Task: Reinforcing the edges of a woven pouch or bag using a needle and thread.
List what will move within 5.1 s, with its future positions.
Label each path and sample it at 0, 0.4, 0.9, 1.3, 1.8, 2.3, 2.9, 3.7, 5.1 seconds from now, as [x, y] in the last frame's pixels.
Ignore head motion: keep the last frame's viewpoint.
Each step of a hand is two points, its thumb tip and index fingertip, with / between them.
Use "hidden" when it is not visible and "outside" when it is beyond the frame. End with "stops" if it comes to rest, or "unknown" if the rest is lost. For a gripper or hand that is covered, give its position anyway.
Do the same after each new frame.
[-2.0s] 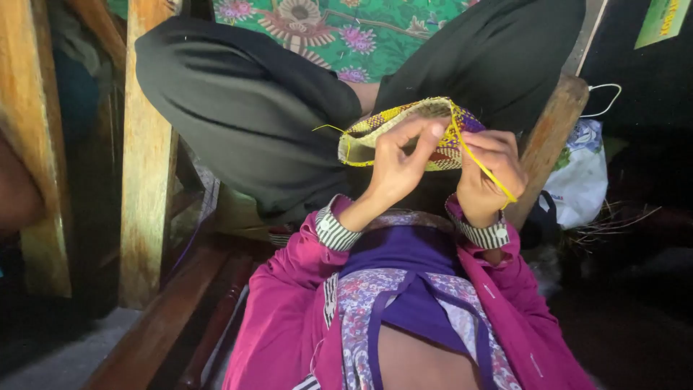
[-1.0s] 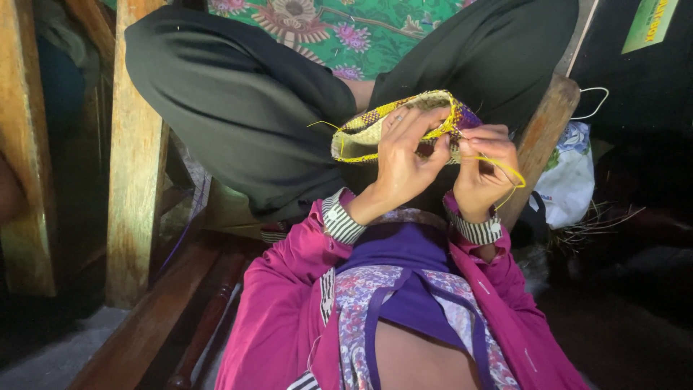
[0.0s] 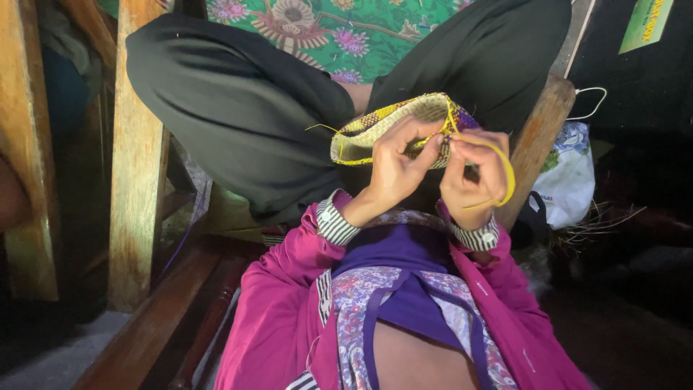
woven yellow and purple pouch: [401, 128] [406, 131] [405, 127] [426, 150] [407, 137] [405, 128] [395, 145] [392, 142] [394, 121]
yellow fiber thread: [504, 163] [482, 183] [533, 131] [526, 54] [461, 26] [438, 59] [414, 63] [393, 168] [388, 166]
left hand: [443, 136]/[444, 124] [442, 143]/[442, 131] [454, 134]/[455, 116] [441, 124]/[448, 103] [400, 100]/[397, 108] [411, 177]/[406, 182] [393, 84]/[397, 61] [396, 72]/[397, 72] [383, 76]/[401, 55]
right hand: [458, 132]/[453, 146] [456, 143]/[447, 152] [457, 130]/[457, 128] [458, 96]/[451, 102] [420, 92]/[423, 69] [434, 84]/[433, 66] [401, 104]/[396, 99] [377, 127]/[377, 129] [379, 138]/[374, 136]

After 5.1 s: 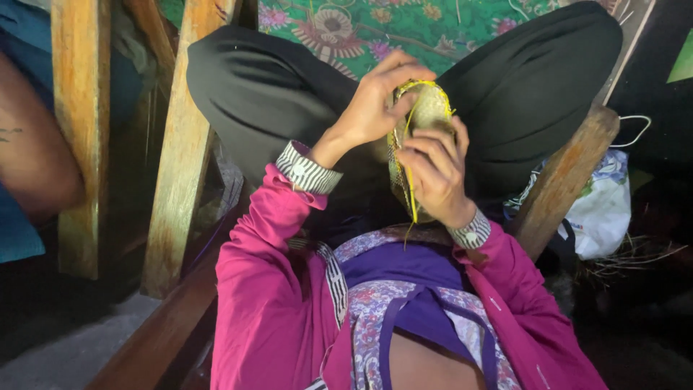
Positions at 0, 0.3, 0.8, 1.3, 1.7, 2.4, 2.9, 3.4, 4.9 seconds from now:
woven yellow and purple pouch: [420, 141] [417, 150] [418, 150] [439, 155] [446, 147] [435, 150] [430, 156] [434, 156] [461, 182]
long metal needle: hidden hidden hidden hidden hidden [568, 271] [601, 183] [631, 106] hidden
yellow fiber thread: [410, 184] [413, 180] [409, 178] [487, 132] [507, 145] [484, 161] [467, 116] [498, 92] [568, 140]
left hand: [412, 98]/[431, 79] [404, 94]/[424, 79] [428, 107]/[442, 65] [481, 110]/[521, 77] [482, 93]/[494, 77] [440, 95]/[439, 81] [434, 123]/[442, 103] [433, 130]/[439, 114] [494, 121]/[506, 109]
right hand: [404, 156]/[399, 154] [433, 133]/[422, 113] [446, 98]/[441, 104] [523, 108]/[528, 102] [501, 174]/[510, 175] [509, 216]/[529, 212] [511, 144]/[526, 147] [588, 86]/[603, 84] [691, 186]/outside

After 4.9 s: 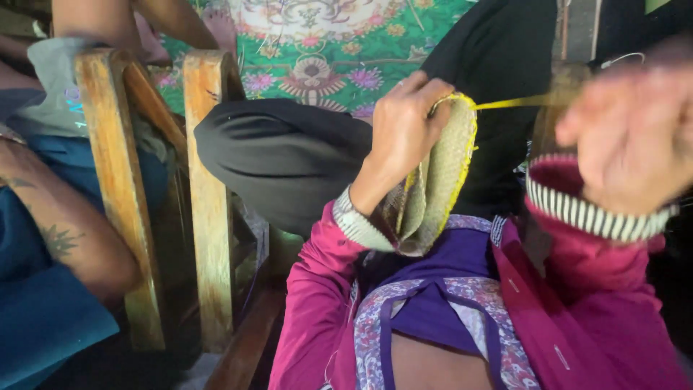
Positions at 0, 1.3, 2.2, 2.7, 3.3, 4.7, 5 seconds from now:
woven yellow and purple pouch: [433, 173] [444, 175] [440, 173] [429, 131] [426, 122] [416, 126] [415, 127]
yellow fiber thread: [514, 103] [463, 157] hidden hidden hidden hidden hidden
left hand: [444, 107]/[449, 93] [469, 95]/[477, 89] [466, 94]/[473, 88] [447, 124]/[447, 112] [445, 144]/[444, 140] [438, 150]/[439, 126] [433, 149]/[434, 126]
right hand: [659, 108]/[652, 89] [482, 143]/[476, 139] [476, 132]/[467, 122] [461, 131]/[450, 126] [456, 139]/[448, 138] [446, 152]/[441, 144] [438, 164]/[438, 139]

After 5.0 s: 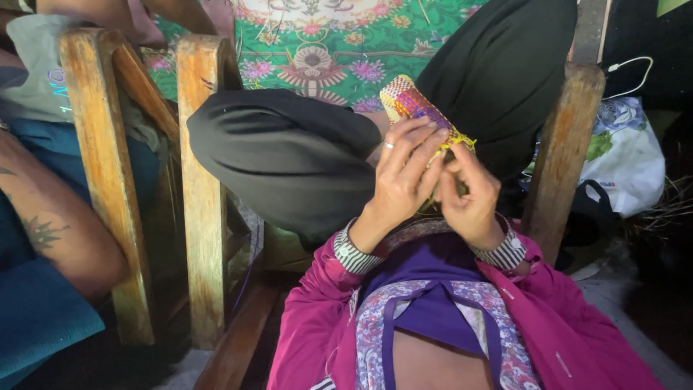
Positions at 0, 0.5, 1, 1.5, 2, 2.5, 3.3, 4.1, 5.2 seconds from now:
woven yellow and purple pouch: [427, 128] [422, 151] [420, 156] [419, 154] [416, 151] [414, 133] [395, 153] [367, 150] [390, 128]
long metal needle: hidden hidden [421, 116] [419, 114] hidden hidden [456, 115] [463, 110] [554, 80]
yellow fiber thread: hidden hidden hidden hidden hidden hidden hidden [413, 121] [478, 156]
left hand: [445, 150]/[448, 128] [415, 108]/[419, 102] [405, 106]/[410, 92] [405, 106]/[410, 92] [413, 114]/[419, 102] [414, 133]/[422, 120] [432, 109]/[423, 98] [431, 148]/[409, 121] [452, 167]/[445, 127]
right hand: [445, 167]/[448, 142] [439, 130]/[434, 126] [429, 126]/[423, 116] [427, 128]/[423, 118] [425, 128]/[417, 123] [425, 150]/[423, 142] [440, 120]/[444, 111] [427, 116]/[429, 107] [546, 109]/[529, 116]

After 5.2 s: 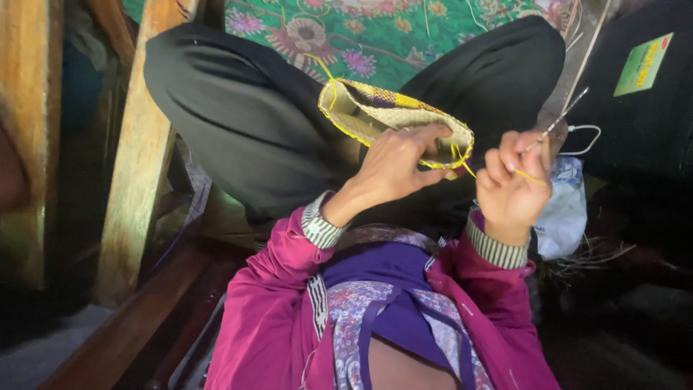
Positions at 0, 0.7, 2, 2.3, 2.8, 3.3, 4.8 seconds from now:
woven yellow and purple pouch: [395, 121] [393, 123] [400, 117] [401, 126] [393, 113] [400, 124] [400, 173]
long metal needle: [558, 121] hidden hidden hidden [536, 116] hidden [505, 222]
yellow fiber thread: [471, 171] [471, 183] [471, 151] [474, 151] [468, 161] [484, 140] [497, 206]
left hand: [444, 175]/[448, 136] [450, 173]/[457, 157] [461, 159]/[461, 146] [462, 174]/[458, 165] [448, 173]/[450, 162] [458, 181]/[455, 183] [453, 189]/[471, 176]
right hand: [543, 145]/[526, 147] [556, 196]/[529, 204] [491, 144]/[488, 146] [487, 144]/[490, 142] [477, 154]/[488, 151] [470, 145]/[487, 134] [498, 237]/[525, 194]

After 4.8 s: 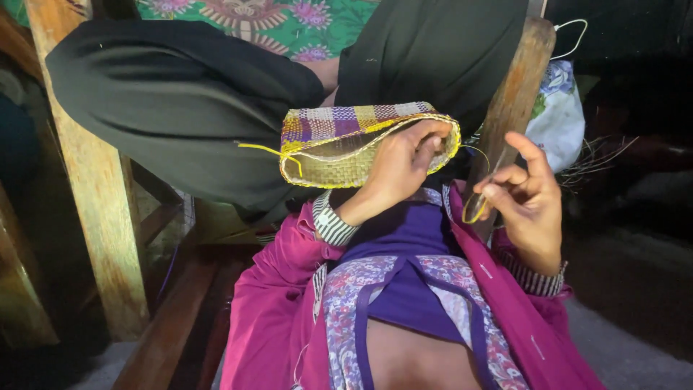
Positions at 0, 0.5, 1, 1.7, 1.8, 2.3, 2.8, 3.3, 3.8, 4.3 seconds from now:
woven yellow and purple pouch: [368, 145] [368, 146] [365, 146] [365, 146] [363, 144] [366, 143] [362, 132] [362, 119] [367, 117] [368, 119]
long metal needle: [493, 173] hidden hidden [471, 128] hidden hidden hidden hidden [476, 176] [431, 160]
yellow fiber thread: [482, 157] [473, 132] [459, 151] [460, 133] [457, 140] [457, 138] [461, 114] [446, 154] [423, 167] [412, 166]
left hand: [429, 149]/[446, 130] [443, 152]/[449, 134] [438, 153]/[445, 130] [442, 160]/[445, 129] [440, 161]/[443, 127] [447, 147]/[450, 134] [431, 139]/[440, 127] [425, 115]/[428, 106] [433, 114]/[435, 114] [430, 115]/[434, 116]
right hand: [488, 191]/[510, 136] [464, 142]/[474, 115] [484, 157]/[467, 142] [473, 125]/[474, 124] [471, 133]/[467, 121] [460, 138]/[462, 153] [464, 120]/[463, 103] [465, 208]/[426, 209] [465, 192]/[440, 200] [427, 143]/[426, 140]

